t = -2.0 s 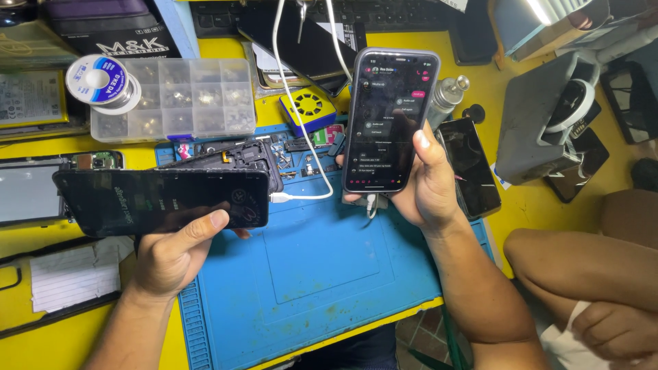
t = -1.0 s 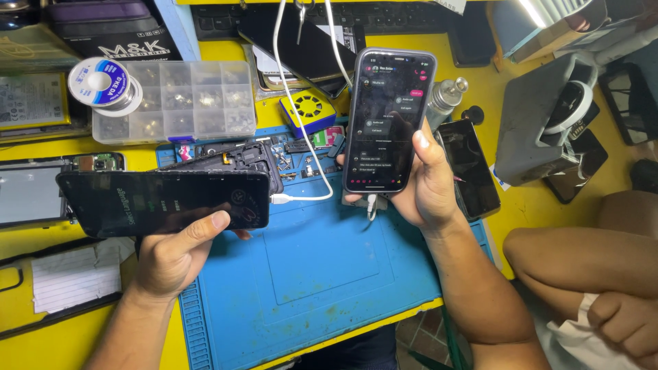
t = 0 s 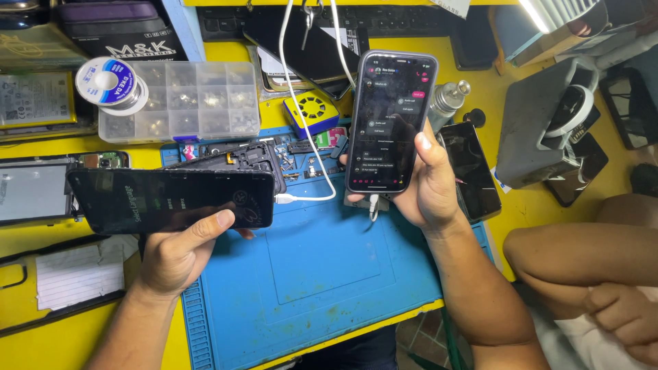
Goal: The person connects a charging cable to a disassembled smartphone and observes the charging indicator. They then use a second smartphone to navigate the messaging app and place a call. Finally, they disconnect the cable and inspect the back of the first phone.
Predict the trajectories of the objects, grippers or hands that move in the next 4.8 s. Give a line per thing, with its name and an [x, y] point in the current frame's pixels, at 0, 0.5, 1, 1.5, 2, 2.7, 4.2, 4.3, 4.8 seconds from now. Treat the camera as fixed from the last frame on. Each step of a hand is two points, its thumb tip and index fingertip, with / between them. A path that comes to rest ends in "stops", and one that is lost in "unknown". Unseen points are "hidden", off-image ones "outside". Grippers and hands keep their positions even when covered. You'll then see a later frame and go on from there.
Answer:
iPhone in a gray case: [391, 123] [390, 123] [390, 124] [390, 125] [388, 129] [388, 130] [376, 127] [377, 127] [390, 157]
white charging cable: [342, 59] [343, 59] [342, 56] [340, 56] [342, 52] [343, 53] [339, 45] [338, 46] [341, 81]
left hand: [233, 224]/[240, 207] [233, 224]/[240, 214] stops
right hand: [418, 135]/[393, 92] [417, 135]/[392, 91] [416, 138]/[389, 92] [414, 141]/[390, 95] [405, 146]/[385, 101] [404, 146]/[384, 102] [367, 189]/[374, 115] [370, 186]/[375, 113] [407, 135]/[396, 110]

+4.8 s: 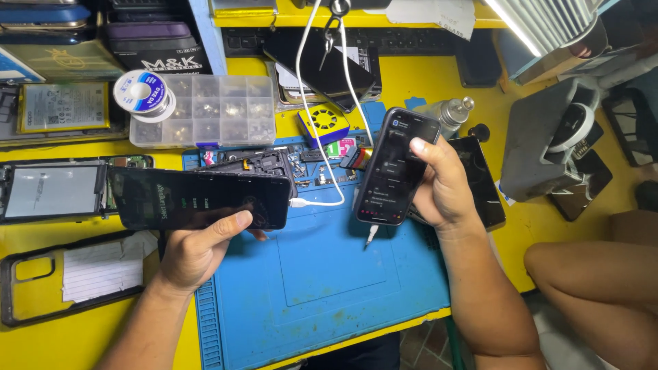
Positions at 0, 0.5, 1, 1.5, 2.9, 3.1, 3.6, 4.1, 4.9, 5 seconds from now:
iPhone in a gray case: [397, 166] [403, 173] [407, 179] [391, 173] [381, 171] [380, 170] [381, 171] [381, 170] [375, 171] [376, 167]
white charging cable: [353, 95] [359, 102] [362, 106] [355, 100] [348, 92] [347, 92] [348, 92] [349, 93] [326, 110] [326, 109]
right hand: [413, 145]/[403, 122] [416, 139]/[407, 134] [416, 135]/[410, 138] [413, 138]/[393, 130] [391, 151]/[384, 132] [392, 150]/[384, 131] [391, 153]/[383, 130] [391, 154]/[384, 131] [397, 142]/[380, 131] [403, 131]/[374, 128]

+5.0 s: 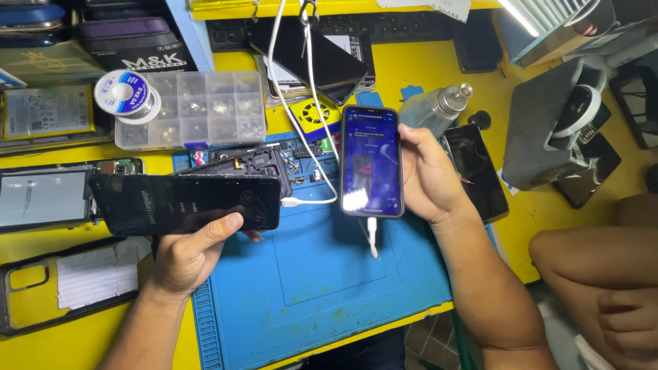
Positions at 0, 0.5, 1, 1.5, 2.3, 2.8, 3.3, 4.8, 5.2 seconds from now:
black OPPO smartphone: [185, 205] [187, 205] [188, 205] [192, 203] [218, 210] [252, 221] [260, 222] [252, 219] [254, 221]
iPhone in a gray case: [371, 161] [380, 131] [388, 123] [387, 104] [326, 52] stops
white charging cable: [292, 118] [295, 114] [297, 114] [290, 111] [284, 103] [343, 80] [333, 99] [338, 99] [343, 96]
white charging cable: [317, 103] [314, 97] [307, 99] [316, 103] [307, 118] [291, 142] stops
left hand: [241, 226]/[249, 216] [239, 221]/[252, 220] [238, 219]/[254, 226] [241, 219]/[250, 222] [254, 234]/[260, 235] [290, 258]/[301, 235] [291, 270]/[303, 236] [278, 267]/[292, 241] [282, 266]/[294, 242]
right hand: [398, 123]/[368, 120] [401, 144]/[379, 115] [395, 145]/[390, 114] [388, 144]/[384, 95] [366, 73]/[378, 55] [274, 218]/[266, 188] [262, 223]/[276, 198] [281, 218]/[273, 198] [280, 216]/[277, 198]

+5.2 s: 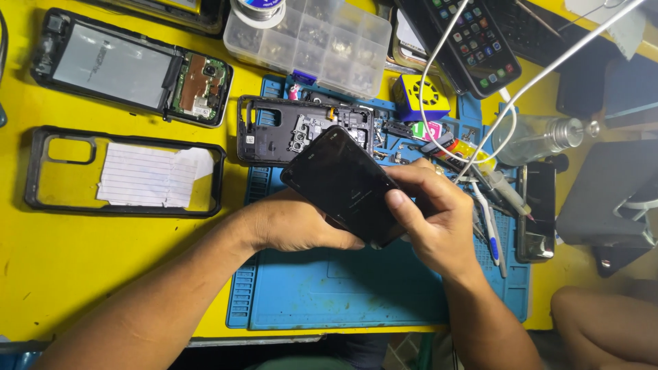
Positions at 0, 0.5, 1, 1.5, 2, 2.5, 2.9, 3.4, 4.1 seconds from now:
white charging cable: [519, 92] [514, 88] [501, 80] [503, 74] [497, 79] [495, 80] [496, 80] [494, 82] [503, 79]
left hand: [369, 243]/[374, 221] [367, 239]/[367, 221] [372, 234]/[372, 214] [375, 235]/[370, 220] [375, 239]/[365, 230] [373, 243]/[362, 236] [371, 243]/[364, 230] [368, 243]/[361, 232] [370, 239]/[363, 223]
right hand: [386, 192]/[382, 171] [406, 189]/[394, 173] [415, 185]/[401, 174] [416, 190]/[404, 182] stops

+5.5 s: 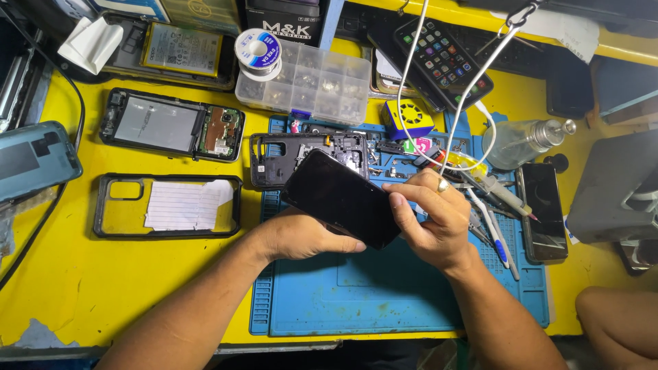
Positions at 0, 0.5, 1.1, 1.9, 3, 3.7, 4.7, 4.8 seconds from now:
white charging cable: [465, 95] [463, 95] [450, 77] [446, 73] [444, 61] [447, 73] [451, 83] [452, 80]
left hand: [366, 245]/[363, 234] [365, 244]/[363, 231] [365, 237]/[367, 218] [366, 232]/[368, 218] [364, 232]/[370, 211] [369, 236]/[366, 214] [367, 234]/[364, 218] [369, 234]/[365, 219]
right hand: [395, 194]/[385, 190] [394, 194]/[384, 190] [413, 182]/[402, 175] [405, 184]/[398, 179] [403, 197]/[403, 173] [411, 199]/[409, 175] [408, 199]/[401, 182] [408, 199]/[401, 183]

